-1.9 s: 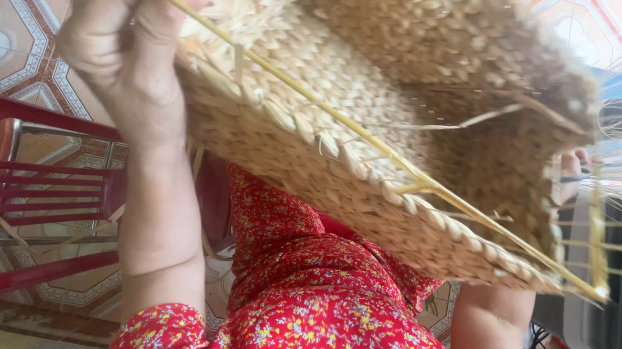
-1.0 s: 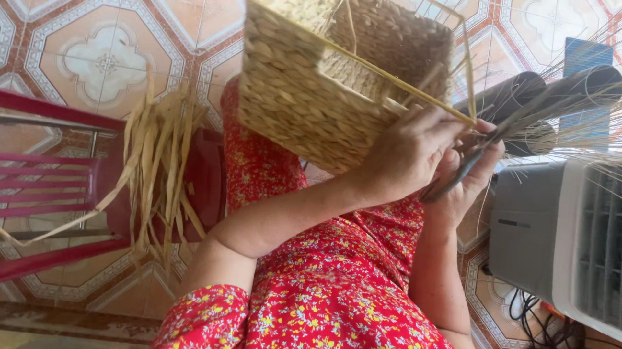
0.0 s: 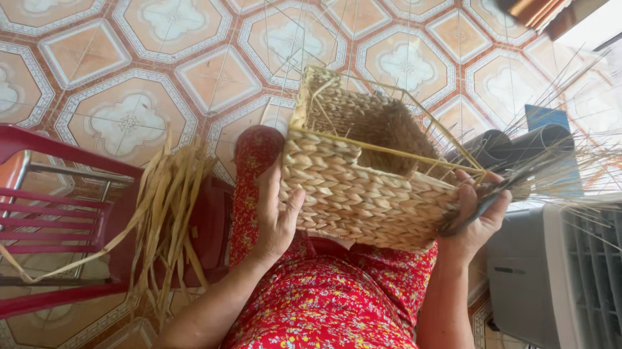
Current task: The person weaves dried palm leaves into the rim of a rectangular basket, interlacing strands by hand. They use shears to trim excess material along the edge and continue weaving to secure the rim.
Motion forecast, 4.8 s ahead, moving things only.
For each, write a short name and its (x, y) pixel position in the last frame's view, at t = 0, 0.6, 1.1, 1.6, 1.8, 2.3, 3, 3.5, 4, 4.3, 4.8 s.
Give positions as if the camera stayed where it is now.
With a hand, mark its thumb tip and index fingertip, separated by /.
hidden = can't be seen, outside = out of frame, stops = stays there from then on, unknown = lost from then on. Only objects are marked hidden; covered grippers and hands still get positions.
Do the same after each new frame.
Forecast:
dark metal shears: (491, 197) (412, 243) (191, 180) (199, 204) (209, 211) stops
long dried palm leaf strip: hidden hidden hidden hidden hidden (176, 176) (498, 259) (486, 230) (475, 201) (437, 201) (432, 184)
left hand: (303, 189)/(285, 154) (338, 252)/(339, 219) (198, 200)/(205, 195) (206, 215)/(195, 212) (192, 198)/(186, 195) (174, 200)/(176, 198) (397, 247)/(403, 227) (430, 181)/(428, 177) (418, 195)/(427, 186) (408, 171)/(418, 161) (399, 175)/(385, 181)
right hand: (465, 188)/(492, 177) (394, 224)/(410, 207) (331, 248)/(329, 220) (335, 255)/(330, 239) (332, 253)/(327, 238) (337, 250)/(331, 238) (530, 269)/(512, 259) (550, 276)/(556, 274) (476, 204)/(488, 207) (443, 184)/(446, 180) (450, 191)/(459, 189)

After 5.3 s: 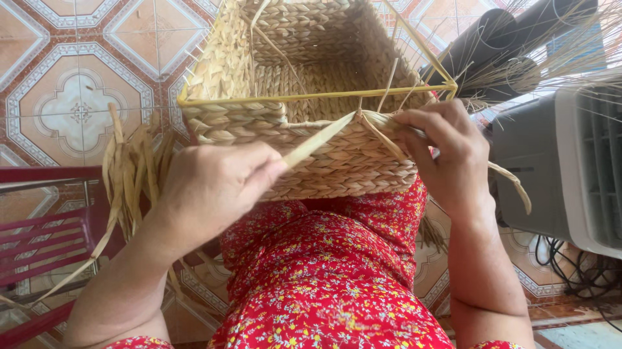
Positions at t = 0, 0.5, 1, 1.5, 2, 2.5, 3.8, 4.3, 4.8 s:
long dried palm leaf strip: (355, 118) (430, 130) (413, 163) (418, 126) (421, 124) (414, 129) (445, 114) (436, 126) (440, 121)
left hand: (287, 167)/(274, 176) (394, 163)/(393, 134) (379, 119)/(385, 114) (396, 107)/(390, 103) (402, 129)/(403, 107) (387, 110)/(391, 104) (416, 116)/(418, 110) (417, 115)/(421, 111) (399, 127)/(406, 101)
right hand: (403, 131)/(404, 113) (388, 154)/(396, 138) (409, 130)/(409, 109) (405, 142)/(420, 142) (411, 123)/(428, 110) (421, 139)/(439, 131) (451, 135)/(476, 106) (452, 137)/(466, 133) (409, 162)/(428, 136)

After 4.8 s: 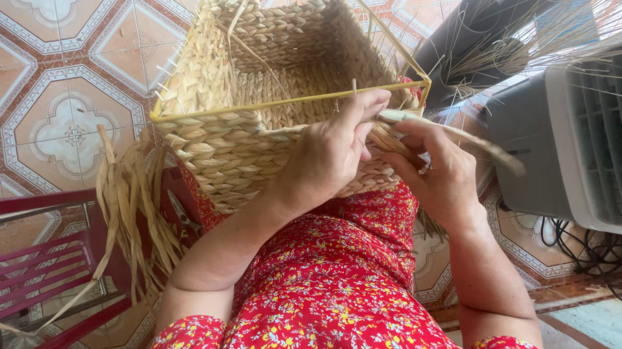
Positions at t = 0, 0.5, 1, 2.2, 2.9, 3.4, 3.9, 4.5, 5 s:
rectangular woven basket with yellow frame: (287, 107) (284, 105) (282, 106) (306, 112) (290, 107) stops
long dried palm leaf strip: (408, 120) (410, 107) (409, 164) (418, 155) (409, 143) stops
broad dried palm leaf strip: hidden hidden hidden hidden (98, 214) (79, 205) (373, 198) (465, 194) (458, 170)
left hand: (371, 128)/(375, 102) (389, 112)/(384, 108) (391, 114)/(396, 108) (355, 151)/(361, 119) (103, 207)/(103, 204) (82, 239)/(83, 234) (270, 247)/(277, 237) (365, 229)/(371, 212) (395, 212)/(399, 189)
right hand: (389, 162)/(404, 133) (437, 111)/(433, 103) (426, 122)/(438, 111) (440, 113)/(451, 110) unknown

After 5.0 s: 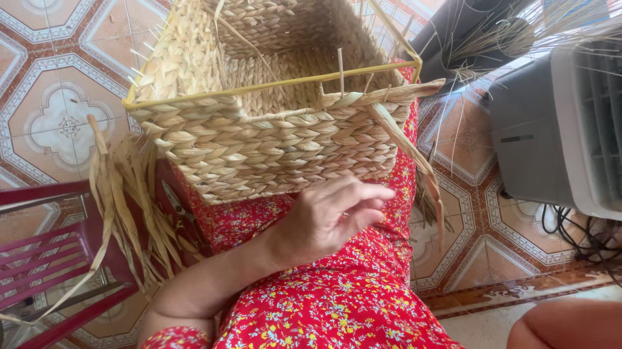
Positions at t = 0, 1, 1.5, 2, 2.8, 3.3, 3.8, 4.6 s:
rectangular woven basket with yellow frame: (272, 97) (275, 105) (272, 105) (274, 104) (278, 101) (280, 99) (282, 101) (292, 102)
long dried palm leaf strip: (403, 143) (419, 174) (417, 177) (400, 150) (443, 107) (440, 88) (422, 93) (417, 82)
broad dried palm leaf strip: (453, 176) (433, 112) (516, 142) (437, 122) (444, 142) (437, 147) (438, 168) (448, 162)
left hand: (384, 219)/(389, 195) (395, 129)/(403, 114) (385, 141)/(390, 132) (402, 103)/(400, 91) (424, 128)/(417, 117) (424, 126)/(419, 106) (425, 112)/(423, 95) (401, 114)/(393, 49)
right hand: (473, 222)/(474, 213) (428, 118)/(438, 107) (393, 118)/(405, 97) (414, 168)/(424, 158) (454, 102)/(474, 98) (446, 106)/(440, 100) (432, 93)/(436, 74) (475, 97)/(458, 86)

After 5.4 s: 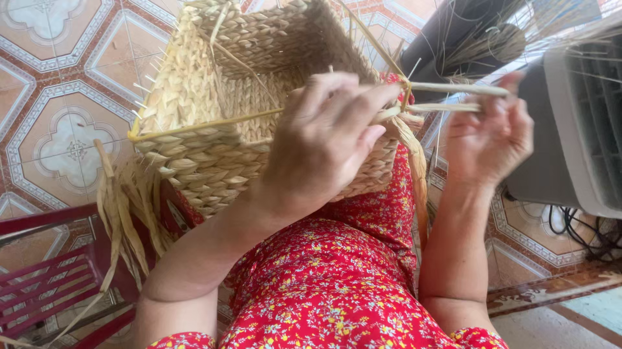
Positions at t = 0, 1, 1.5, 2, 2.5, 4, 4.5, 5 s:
rectangular woven basket with yellow frame: (270, 111) (274, 117) (274, 111) (245, 115) (324, 97) (279, 106) (275, 97) (287, 98)
long dried palm leaf strip: (447, 97) (435, 74) (363, 89) (301, 103) (246, 115) (198, 141) (209, 144) (204, 144)
broad dried palm leaf strip: (416, 160) (492, 139) (435, 114) (381, 90) (329, 68) (191, 10) (237, 37) (229, 102)
left hand: (380, 114)/(386, 93) (400, 98)/(420, 65) (417, 88)/(426, 56) (170, 57)/(167, 61) (167, 88)/(164, 54) (155, 102)/(155, 102) (187, 99)/(189, 98) (163, 99)/(167, 99)
right hand: (510, 100)/(512, 83) (424, 124)/(422, 111) (424, 95)/(422, 78) (427, 65)/(436, 41) (453, 104)/(471, 87) (180, 104)/(178, 103) (216, 91)/(206, 62) (248, 102)/(275, 98)

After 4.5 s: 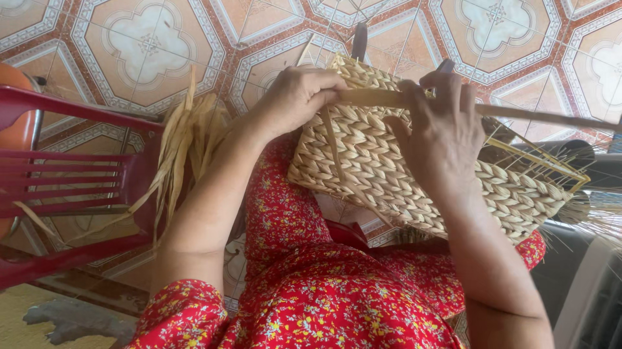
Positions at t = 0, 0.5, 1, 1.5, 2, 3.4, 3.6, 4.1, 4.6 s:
long dried palm leaf strip: (332, 143) (335, 145) (354, 151) (373, 156) (377, 163) (393, 124) (411, 131) (456, 149) (464, 152)
broad dried palm leaf strip: (476, 109) (404, 139) (414, 124) (454, 209) (346, 131) (389, 205) (382, 130) (382, 201) (395, 202)
left hand: (344, 96)/(347, 96) (332, 86)/(336, 89) (348, 106)/(350, 107) (343, 94)/(339, 99) (343, 94)/(340, 95) (368, 99)/(357, 91) (360, 103)/(361, 107) (364, 105)/(360, 118) (357, 107)/(361, 115)
right hand: (388, 116)/(407, 93) (392, 134)/(415, 146) (395, 118)/(386, 116) (359, 110)/(368, 103) (352, 114)/(358, 111) (385, 170)/(398, 155) (395, 145)/(395, 144) (371, 113)/(372, 121) (388, 112)/(393, 128)

